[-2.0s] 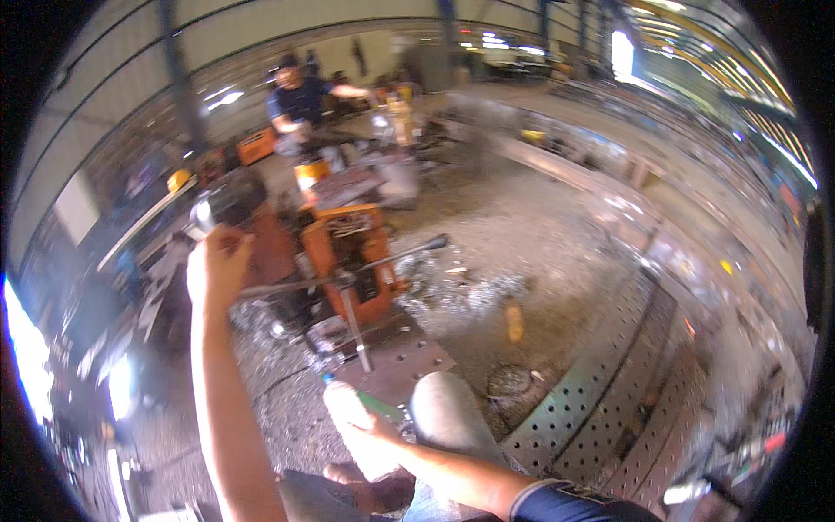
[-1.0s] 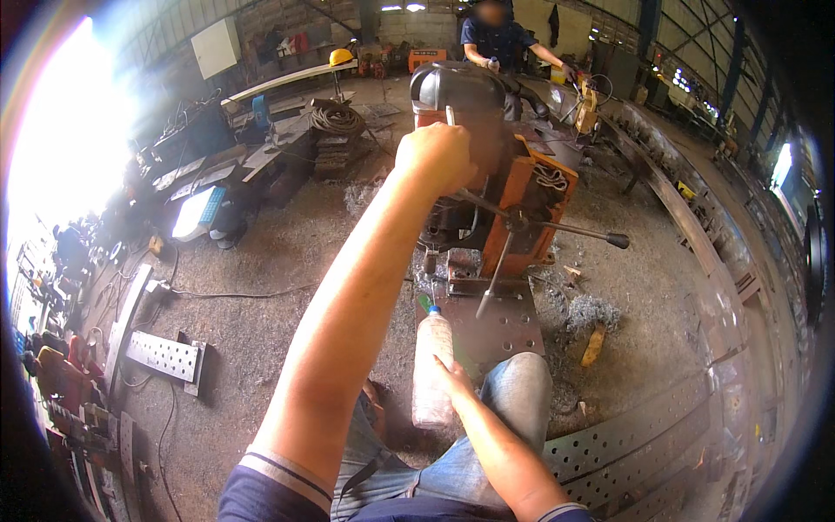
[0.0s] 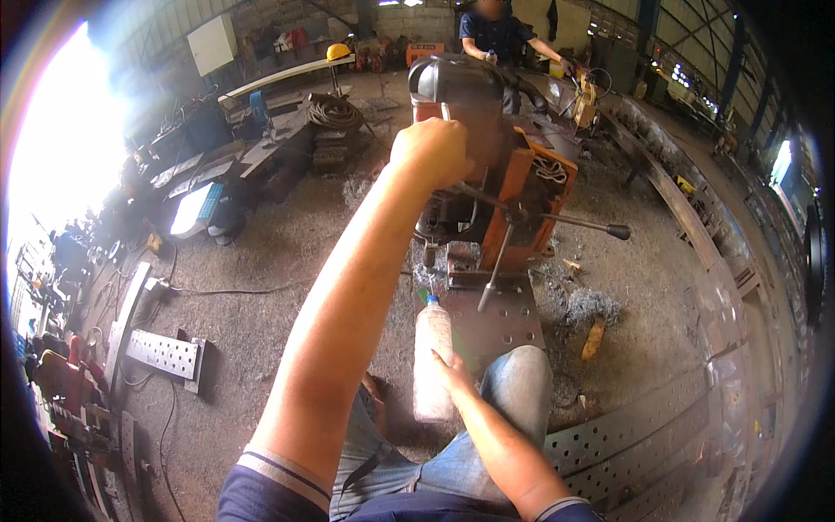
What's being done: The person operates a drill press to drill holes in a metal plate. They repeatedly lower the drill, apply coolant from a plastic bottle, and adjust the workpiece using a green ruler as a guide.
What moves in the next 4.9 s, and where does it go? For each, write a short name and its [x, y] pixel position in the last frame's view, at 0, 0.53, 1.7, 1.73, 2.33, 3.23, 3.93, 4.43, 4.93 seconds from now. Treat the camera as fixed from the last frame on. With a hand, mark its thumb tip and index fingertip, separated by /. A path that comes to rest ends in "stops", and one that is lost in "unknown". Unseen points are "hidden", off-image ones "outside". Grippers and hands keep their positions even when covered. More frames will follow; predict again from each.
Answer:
white cigarette: [446, 111] [443, 111] [436, 120] [436, 119] [433, 117] [429, 119] [425, 120] stops
left hand: [466, 167]/[449, 155] [465, 167]/[449, 155] [460, 175]/[445, 163] [461, 174]/[445, 163] [457, 169]/[443, 157] [456, 170]/[441, 158] stops

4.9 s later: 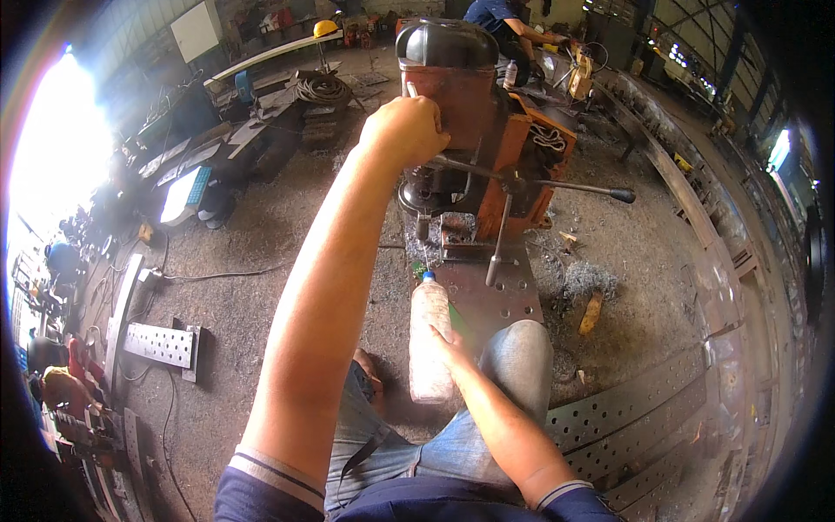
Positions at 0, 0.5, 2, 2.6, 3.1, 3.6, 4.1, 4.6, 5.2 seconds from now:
white cigarette: [412, 89] [410, 91] [406, 98] [404, 100] [402, 101] [401, 103] stops
left hand: [443, 140]/[428, 131] [441, 142]/[427, 132] [438, 147]/[421, 140] [436, 150]/[419, 141] [433, 152]/[415, 143] stops

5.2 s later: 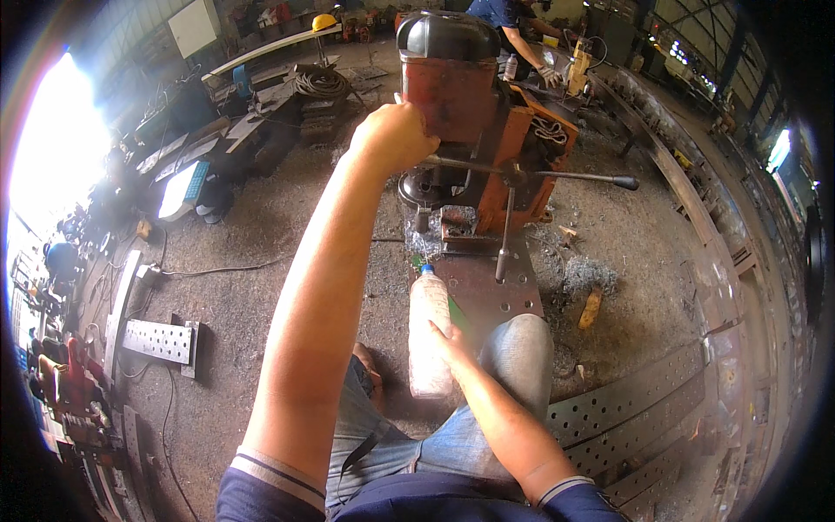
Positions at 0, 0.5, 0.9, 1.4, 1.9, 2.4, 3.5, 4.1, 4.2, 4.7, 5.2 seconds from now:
plastic coolant bottle with blue cap: [429, 334] [429, 335] [429, 334] [429, 335] [429, 334] [429, 334] [426, 330] [432, 315] [455, 316] [631, 345] [577, 419]
white cigarette: [398, 98] [397, 98] [394, 100] [393, 103] [391, 105] [384, 107] [375, 193] [661, 135] [658, 163] [650, 178] [650, 209]
left hand: [431, 146]/[414, 140] [430, 147]/[414, 141] [430, 146]/[411, 140] [431, 144]/[409, 141] [427, 147]/[408, 142] [423, 144]/[404, 144] [321, 189]/[349, 196] [672, 184]/[660, 175] [664, 208]/[656, 199] [650, 219]/[649, 210] [638, 238]/[641, 230]
right hand: [426, 324]/[439, 328] [427, 323]/[439, 330] [428, 322]/[437, 329] [426, 324]/[438, 328] [426, 323]/[438, 328] [427, 323]/[434, 329] [424, 329]/[427, 333] [415, 347]/[425, 329] [426, 346]/[434, 329] [605, 346]/[611, 340] [572, 404]/[578, 406]

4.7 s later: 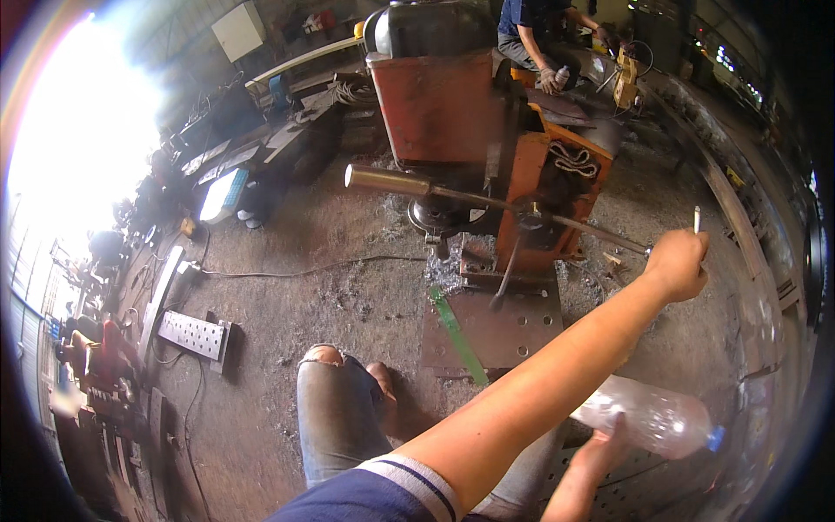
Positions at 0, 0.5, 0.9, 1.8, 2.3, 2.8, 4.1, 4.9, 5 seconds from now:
plastic coolant bottle with blue cap: [646, 416] [586, 469] [576, 485] hidden hidden hidden hidden hidden hidden
green ruler: [458, 335] [458, 335] [458, 335] [458, 335] [458, 335] [458, 335] [458, 335] [450, 320] [449, 323]
orange and black drill press: [476, 154] [476, 154] [476, 154] [476, 154] [476, 154] [476, 154] [476, 154] [465, 170] [462, 173]
three-spoke drill feed handle: [528, 211] [538, 213] [539, 214] [536, 211] [558, 202] [561, 204] [574, 196] [547, 206] [545, 206]
white cigarette: [697, 219] [694, 257] [617, 309] [534, 317] [403, 344] [424, 341] [474, 342] [442, 338] [425, 344]
left hand: [692, 271]/[692, 259] [677, 291]/[681, 282] [597, 330]/[595, 330] [516, 348]/[512, 342] [405, 377]/[402, 369] [429, 376]/[425, 364] [492, 368]/[487, 365] [471, 352]/[452, 346] [458, 352]/[438, 346]
right hand: [617, 413]/[628, 404] [584, 453]/[591, 455] [569, 457]/[570, 462] [576, 226]/[610, 223] [570, 234]/[612, 243] [564, 228]/[609, 238] [595, 235]/[628, 238] [559, 247]/[578, 263] [557, 247]/[577, 265]

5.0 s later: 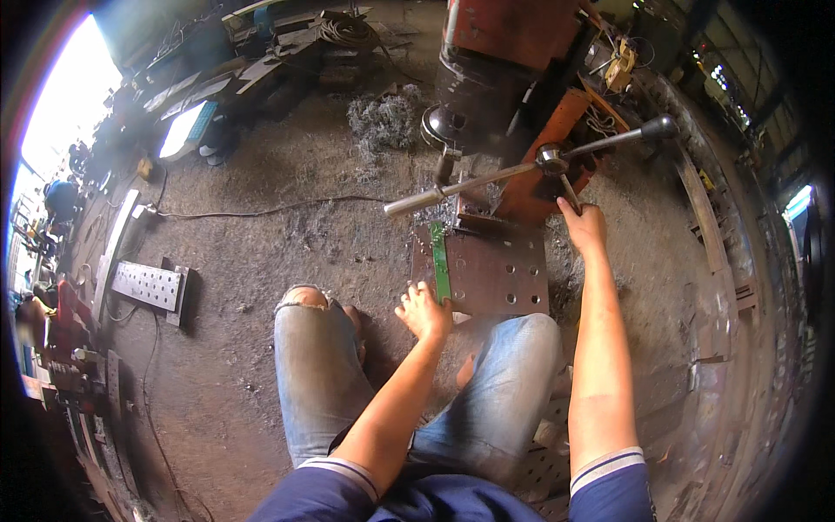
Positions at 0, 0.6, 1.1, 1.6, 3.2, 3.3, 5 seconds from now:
green ruler: [440, 264] [441, 274] [421, 269] [435, 264] [376, 205] [375, 204] [458, 271]
orange and black drill press: [511, 104] [522, 112] [519, 126] stops
three-spoke drill feed handle: [549, 159] [546, 156] [544, 155] [545, 154] [549, 164] [550, 161] [565, 153]
white cigarette: [410, 286] [414, 319] [397, 294] [413, 306] hidden hidden hidden
left hand: [444, 296]/[424, 289] [451, 320]/[438, 323] [419, 312]/[411, 315] [419, 325]/[413, 325] [401, 235]/[393, 241] [394, 231]/[387, 239] unknown
right hand: [559, 199]/[572, 220] [558, 198]/[566, 213] [558, 200]/[566, 212] [558, 201]/[566, 212] [561, 205]/[568, 220] [561, 204]/[568, 219] [641, 147]/[648, 147]

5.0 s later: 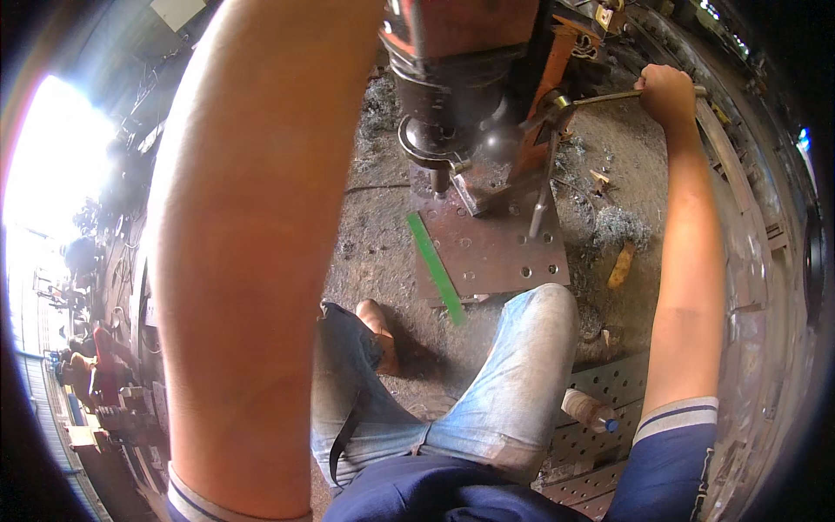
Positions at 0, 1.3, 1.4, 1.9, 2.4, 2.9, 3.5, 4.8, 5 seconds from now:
orange and black drill press: [485, 85] [520, 74] [522, 63] [528, 59] [524, 79] [518, 84] [521, 89] [536, 100] [541, 104]
three-spoke drill feed handle: [557, 104] [582, 129] [583, 132] [578, 125] [582, 123] [579, 123] [576, 122] [581, 126] [585, 128]
right hand: [641, 84]/[649, 84] [623, 162]/[640, 150] [631, 182]/[637, 192] [671, 129]/[720, 157] [681, 140]/[728, 145] [680, 138]/[733, 149] [674, 118]/[725, 111] [667, 100]/[697, 75] [669, 97]/[697, 73]

